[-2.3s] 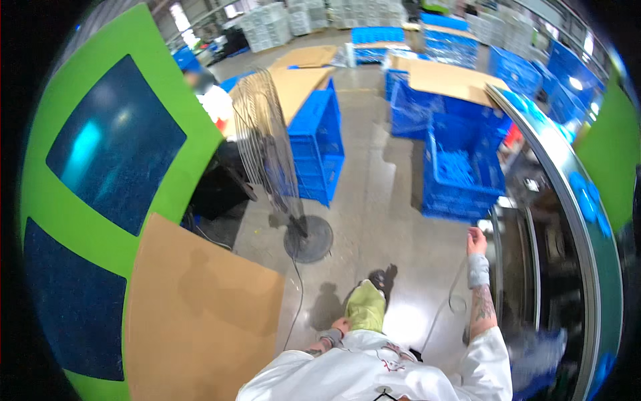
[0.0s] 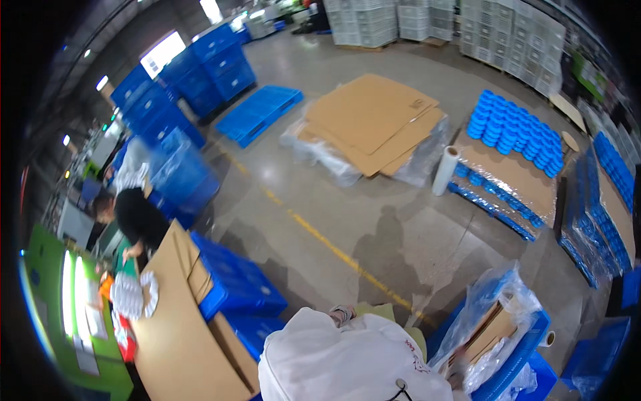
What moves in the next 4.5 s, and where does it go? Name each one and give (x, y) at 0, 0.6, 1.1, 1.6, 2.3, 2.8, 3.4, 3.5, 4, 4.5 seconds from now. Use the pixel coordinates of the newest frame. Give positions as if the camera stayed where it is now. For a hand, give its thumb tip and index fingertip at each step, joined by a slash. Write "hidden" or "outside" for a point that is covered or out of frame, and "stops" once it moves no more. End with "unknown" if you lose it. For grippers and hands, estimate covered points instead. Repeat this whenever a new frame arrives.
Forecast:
left hand: (354, 315)/(353, 315) (443, 218)/(441, 221) (506, 190)/(504, 192) (569, 236)/(567, 237) (587, 303)/(584, 304) (588, 375)/(585, 377) unknown
right hand: (483, 340)/(487, 338) (497, 288)/(496, 291) (532, 277)/(528, 281) (541, 307)/(538, 312) (544, 348)/(541, 349) (552, 395)/(549, 396) outside outside unknown

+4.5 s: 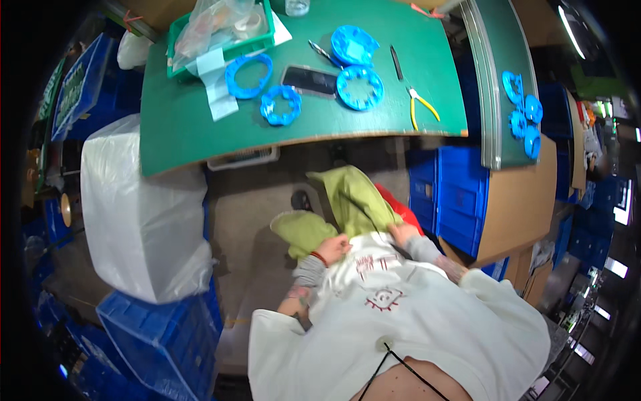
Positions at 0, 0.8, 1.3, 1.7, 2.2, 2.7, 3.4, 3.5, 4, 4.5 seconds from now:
small blue toothed half-shell: (280, 105) (280, 105) (280, 105) (263, 114) (402, 125) (418, 129) (419, 117) (396, 90) (247, 36) (295, 31)
small blue toothed half-shell: (518, 124) (518, 124) (519, 121) (513, 119) (426, 145) (435, 145) (427, 118) (407, 91) (248, 35) (292, 27)
blue open oval frame: (532, 142) (532, 142) (532, 142) (532, 142) (532, 142) (532, 142) (532, 142) (532, 142) (529, 152) (483, 122)
left hand: (351, 247)/(346, 247) (363, 163)/(362, 162) (294, 141)/(284, 140) (247, 119)/(242, 118) (408, 153)/(383, 115) (437, 171)/(401, 123) (433, 137)/(416, 103) (400, 105)/(390, 83) (249, 27)/(233, 43) (451, 132)/(446, 94)
right hand: (389, 237)/(390, 229) (431, 193)/(431, 192) (513, 121)/(519, 123) (506, 121)/(513, 123) (419, 165)/(439, 150) (416, 159)/(449, 148) (446, 123)/(442, 103) (438, 124)/(444, 101) (526, 160)/(535, 165) (510, 152)/(507, 142)

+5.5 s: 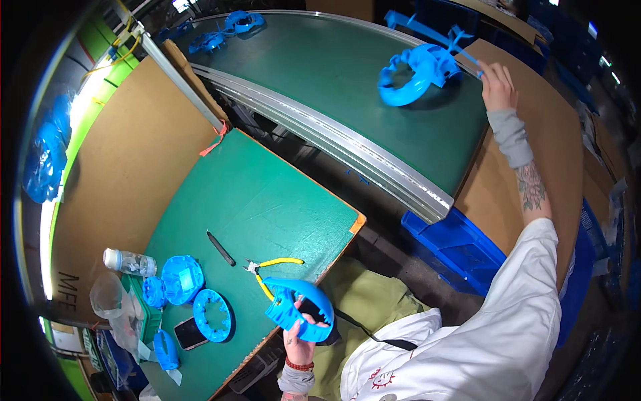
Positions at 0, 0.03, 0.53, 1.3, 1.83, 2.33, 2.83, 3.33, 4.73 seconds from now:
blue open oval frame: (165, 351) (165, 351) (165, 351) (165, 351) (165, 351) (165, 351) (181, 342) (191, 363) (267, 398)
blue open oval frame: (299, 310) (299, 311) (291, 336) (233, 378) (198, 370) (269, 379) (289, 341) (244, 380) outside
thin blue plastic sprue: (436, 35) (448, 27) hidden hidden hidden hidden hidden hidden hidden
left hand: (295, 322)/(298, 302) (293, 324)/(296, 304) (287, 348)/(289, 328) (241, 386)/(232, 370) (192, 377)/(192, 375) (281, 376)/(245, 341) (180, 362)/(171, 357) (186, 378)/(176, 362) (243, 381)/(256, 355)
right hand: (480, 73)/(476, 61) (482, 66)/(479, 54) (395, 31)/(392, 15) (283, 304)/(264, 288) (392, 173)/(382, 161) (305, 340)/(306, 337) (342, 302)/(338, 312) (310, 364)/(287, 342) (300, 388)/(247, 389)

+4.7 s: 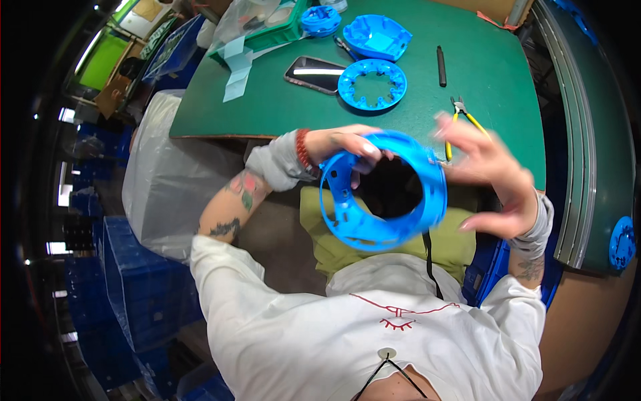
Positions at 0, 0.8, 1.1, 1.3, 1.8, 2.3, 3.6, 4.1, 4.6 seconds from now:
blue open oval frame: (371, 195) (415, 147) (413, 149) (410, 147) (210, 94) (209, 104) stops
blue open oval frame: (396, 188) (438, 151) (431, 149) (426, 147) (215, 94) (215, 105) stops
blue curved housing shell: (625, 242) (625, 242) (625, 242) (625, 242) (625, 242) (625, 242) (616, 141) (332, 218) (358, 192)
large blue notched ring: (620, 243) (620, 243) (620, 243) (620, 243) (620, 243) (620, 243) (611, 252) (481, 75) (470, 79)
left hand: (368, 154)/(394, 153) (391, 181)/(384, 103) (393, 183)/(385, 105) (402, 182)/(387, 105) (196, 101)/(203, 104) (194, 104)/(200, 95) (396, 165)/(370, 87) (303, 219)/(301, 190) (315, 193)/(340, 173)
right hand: (463, 232)/(449, 169) (468, 159)/(475, 124) (461, 157)/(466, 116) (459, 153)/(463, 112) (551, 203)/(562, 182) (591, 251)/(597, 245) (606, 213)/(611, 184) (484, 66)/(486, 79) (435, 147)/(465, 121)

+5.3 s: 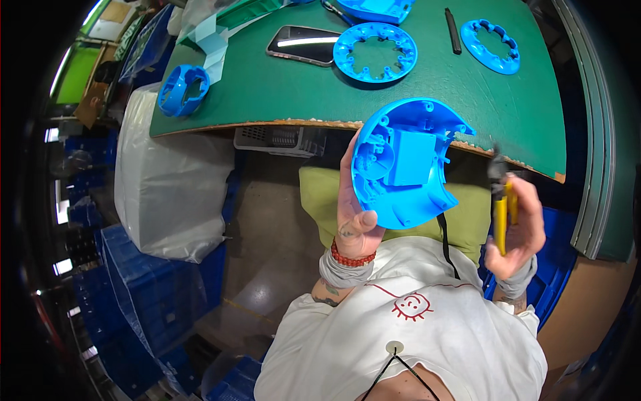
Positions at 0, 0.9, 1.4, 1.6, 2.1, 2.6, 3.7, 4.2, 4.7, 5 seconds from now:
blue curved housing shell: (406, 163) (432, 180) (434, 181) (435, 182) (422, 159) (418, 158) (310, 129) (228, 83) (235, 61) (235, 61)
large blue notched ring: (490, 46) (490, 46) (490, 46) (490, 46) (490, 46) (490, 46) (490, 46) (493, 44) (459, 38) (373, 84)
yellow-handled cutting pliers: (500, 195) (445, 219) (461, 202) (461, 203) (447, 209) (436, 211) (500, 108) (503, 114) stops
left hand: (376, 214)/(359, 139) (405, 236)/(379, 145) (410, 236)/(385, 147) (412, 237)/(386, 148) (410, 228)/(363, 150) (407, 231)/(361, 153) (273, 162)/(284, 138) (202, 99)/(210, 98) (333, 120)/(303, 71) (337, 122)/(332, 94)
right hand: (490, 242)/(513, 181) (452, 245)/(452, 206) (457, 228)/(467, 191) (456, 228)/(465, 192) (441, 247)/(452, 197) (433, 246)/(440, 199) (492, 126)/(509, 102) (504, 82)/(513, 61) (513, 48)/(484, 36) (441, 21)/(455, 21)

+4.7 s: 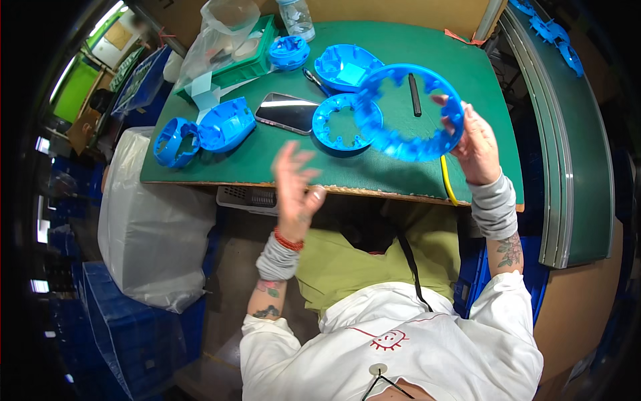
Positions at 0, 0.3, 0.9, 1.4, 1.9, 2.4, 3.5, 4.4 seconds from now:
large blue notched ring: (409, 112) (342, 157) (338, 172) (337, 220) (305, 223) (301, 232) (303, 230) hidden
black utility knife: (415, 94) (414, 83) (430, 113) (430, 159) (398, 251) (387, 257) (386, 253) (398, 255)
left hand: (311, 187)/(287, 144) (314, 189)/(309, 164) (304, 217)/(300, 178) (261, 236)/(317, 171) (254, 303)/(255, 195) (263, 323)/(249, 207) (269, 323)/(253, 207) unknown
right hand: (457, 109)/(434, 102) (402, 88)/(414, 85) (396, 145)/(412, 140) (432, 180)/(418, 190) (392, 258)/(389, 241) (378, 265)/(380, 249) (378, 259)/(385, 247) (384, 256)/(391, 250)

